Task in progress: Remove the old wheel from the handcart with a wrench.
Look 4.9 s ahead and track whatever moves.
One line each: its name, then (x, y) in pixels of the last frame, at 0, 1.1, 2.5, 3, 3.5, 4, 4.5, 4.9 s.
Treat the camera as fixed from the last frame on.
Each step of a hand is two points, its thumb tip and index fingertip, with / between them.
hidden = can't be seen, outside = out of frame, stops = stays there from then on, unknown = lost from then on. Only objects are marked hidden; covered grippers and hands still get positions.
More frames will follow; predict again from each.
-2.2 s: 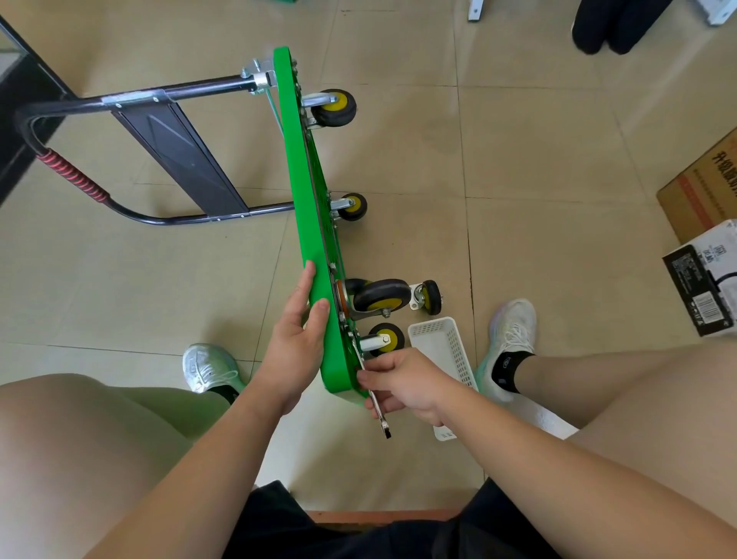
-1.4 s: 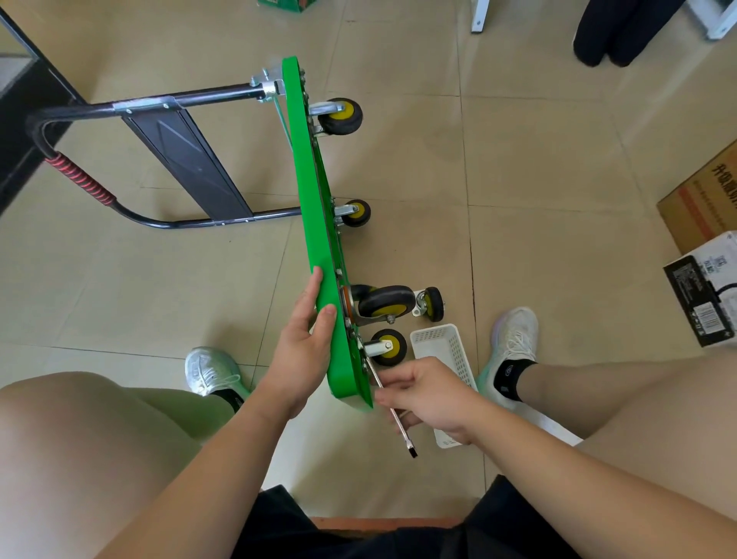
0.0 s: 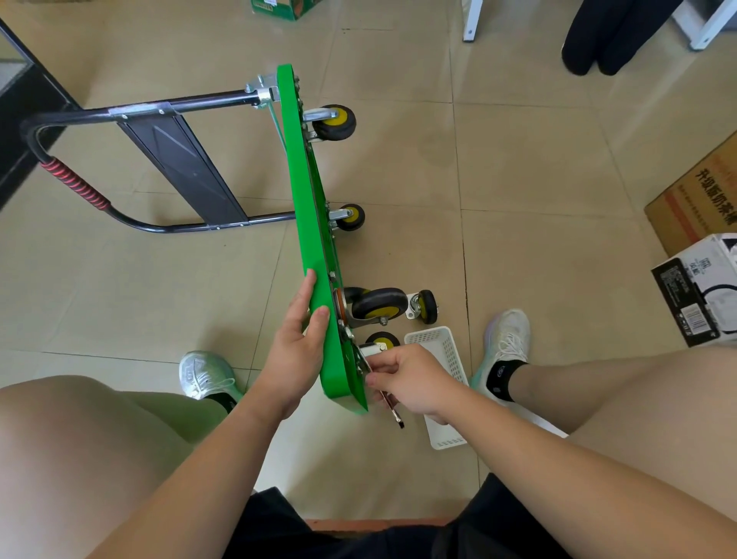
silver open-ended wrench: (375, 380) (360, 375) (364, 386) (362, 378) (368, 396) (362, 378) (372, 390) (368, 401)
right hand: (369, 377)/(359, 362) (345, 360)/(346, 363) (350, 376)/(346, 376) (353, 376)/(350, 353) (357, 390)/(354, 375) (350, 368)/(348, 365) (363, 392)/(356, 371) (355, 388)/(350, 378)

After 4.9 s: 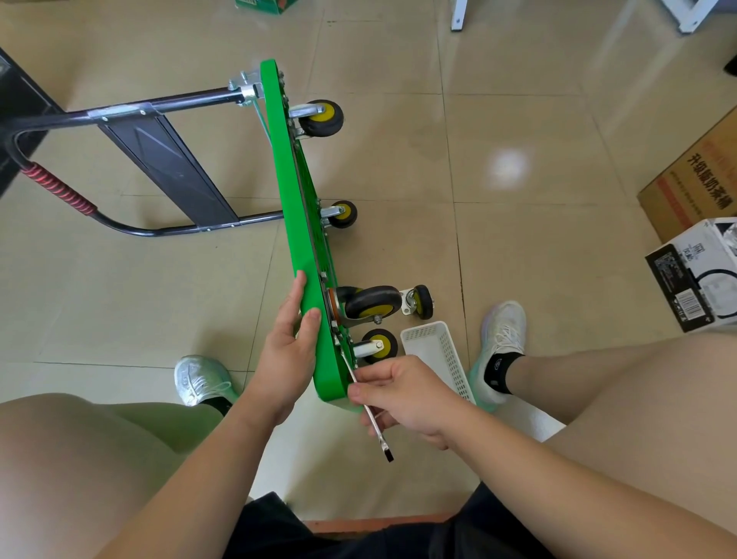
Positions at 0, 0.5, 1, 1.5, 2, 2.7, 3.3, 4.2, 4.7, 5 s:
silver open-ended wrench: (364, 402) (354, 379) (360, 379) (363, 398) (362, 385) (362, 376) (364, 387) (375, 345) (345, 313) (341, 308)
right hand: (350, 390)/(345, 379) (342, 367)/(337, 366) (354, 384)/(351, 361) (348, 386)/(347, 381) (350, 371)/(346, 375) (353, 378)/(348, 358) (350, 379)/(346, 377) (359, 338)/(357, 337) (324, 302)/(327, 311) (319, 292)/(323, 304)

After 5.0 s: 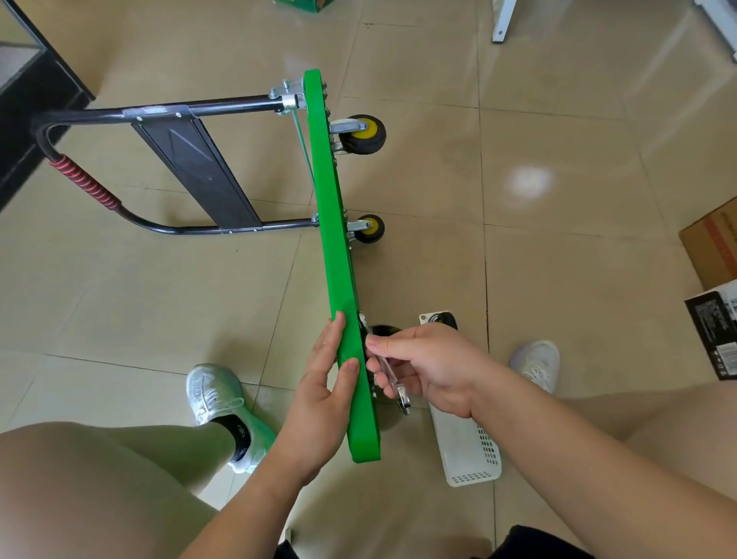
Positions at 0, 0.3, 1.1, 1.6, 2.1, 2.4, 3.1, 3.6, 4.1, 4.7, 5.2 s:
silver open-ended wrench: (385, 363) (387, 357) (400, 371) (429, 354) (454, 317) (442, 283) (390, 265) (368, 275) (362, 279) (359, 286) (359, 292)
right hand: (362, 343)/(365, 357) (363, 333)/(362, 346) (373, 350)/(372, 361) (415, 365)/(404, 332) (466, 320)/(458, 312) (452, 261)/(452, 260) (396, 238)/(387, 245) (364, 248)/(359, 254) (353, 255)/(349, 255) (350, 261)/(358, 263) (350, 272)/(355, 276)

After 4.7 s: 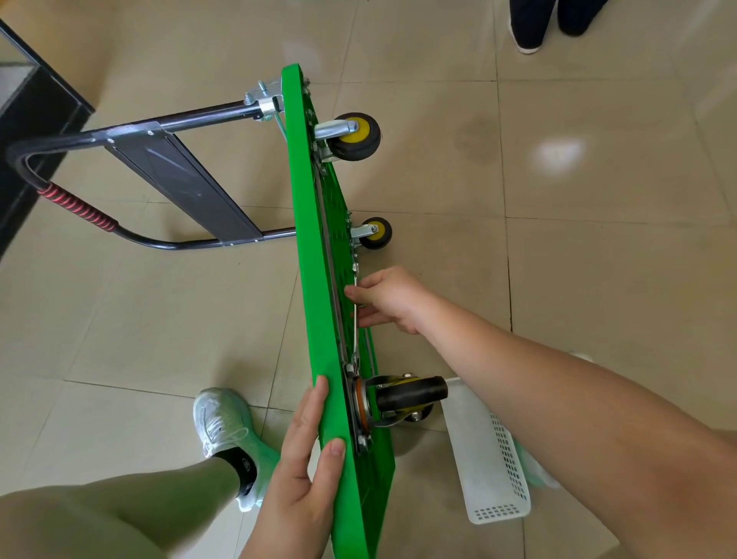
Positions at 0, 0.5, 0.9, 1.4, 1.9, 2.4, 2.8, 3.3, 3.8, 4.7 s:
silver open-ended wrench: (356, 317) (356, 324) (356, 321) (366, 315) (370, 313) (365, 325) (360, 329) (359, 328) (361, 323) (355, 326)
right hand: (343, 292)/(355, 288) (343, 304)/(351, 303) (341, 309)/(339, 293) (358, 286)/(359, 283) (365, 279)/(368, 280) (353, 295)/(361, 298) (348, 304)/(358, 308) (346, 304)/(352, 306) (349, 304)/(356, 291) (345, 310)/(352, 287)

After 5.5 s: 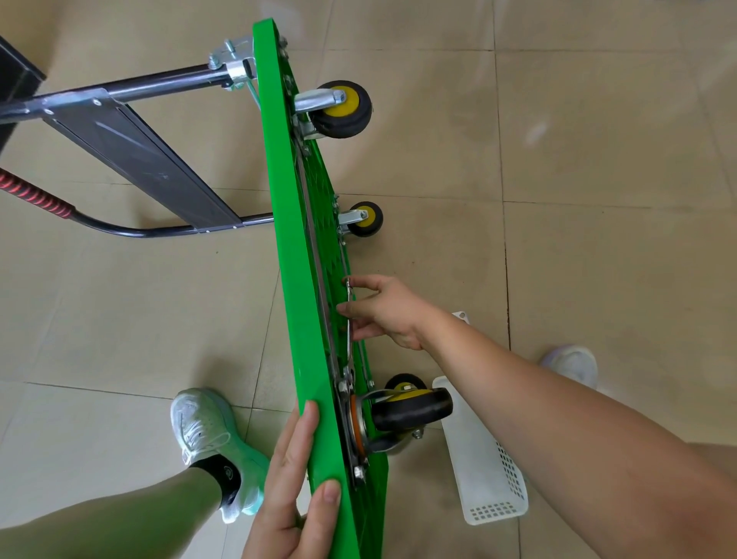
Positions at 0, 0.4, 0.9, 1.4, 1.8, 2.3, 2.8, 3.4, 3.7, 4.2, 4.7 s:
silver open-ended wrench: (349, 330) (351, 327) (352, 337) (351, 333) (353, 320) (358, 327) (351, 332) (367, 312) (355, 325) (350, 329) (347, 330)
left hand: (345, 498)/(323, 420) (339, 494)/(326, 417) (340, 495)/(326, 415) (339, 495)/(325, 416) (342, 496)/(326, 417) (349, 491)/(323, 409) (349, 489)/(320, 407) (342, 487)/(319, 413) (339, 492)/(317, 412) (341, 483)/(316, 413) (334, 483)/(314, 405)
right hand: (338, 312)/(345, 282) (339, 308)/(349, 273) (345, 321)/(354, 297) (341, 314)/(348, 280) (341, 307)/(346, 243) (351, 305)/(362, 273) (341, 317)/(347, 280) (361, 290)/(368, 244) (346, 305)/(354, 270) (335, 316)/(343, 279) (336, 324)/(334, 266)

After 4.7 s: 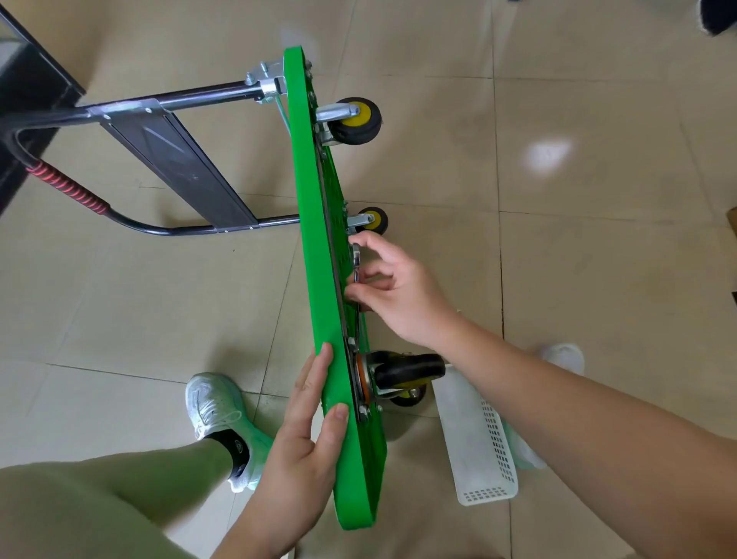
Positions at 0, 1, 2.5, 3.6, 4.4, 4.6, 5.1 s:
silver open-ended wrench: (357, 294) (359, 299) (360, 301) (363, 284) (496, 367) (478, 377) (464, 379)
right hand: (348, 289)/(348, 239) (349, 278)/(355, 250) (352, 280)/(358, 253) (356, 265)/(364, 214) (502, 354)/(496, 358) (487, 361)/(481, 371) (475, 385)/(488, 361)

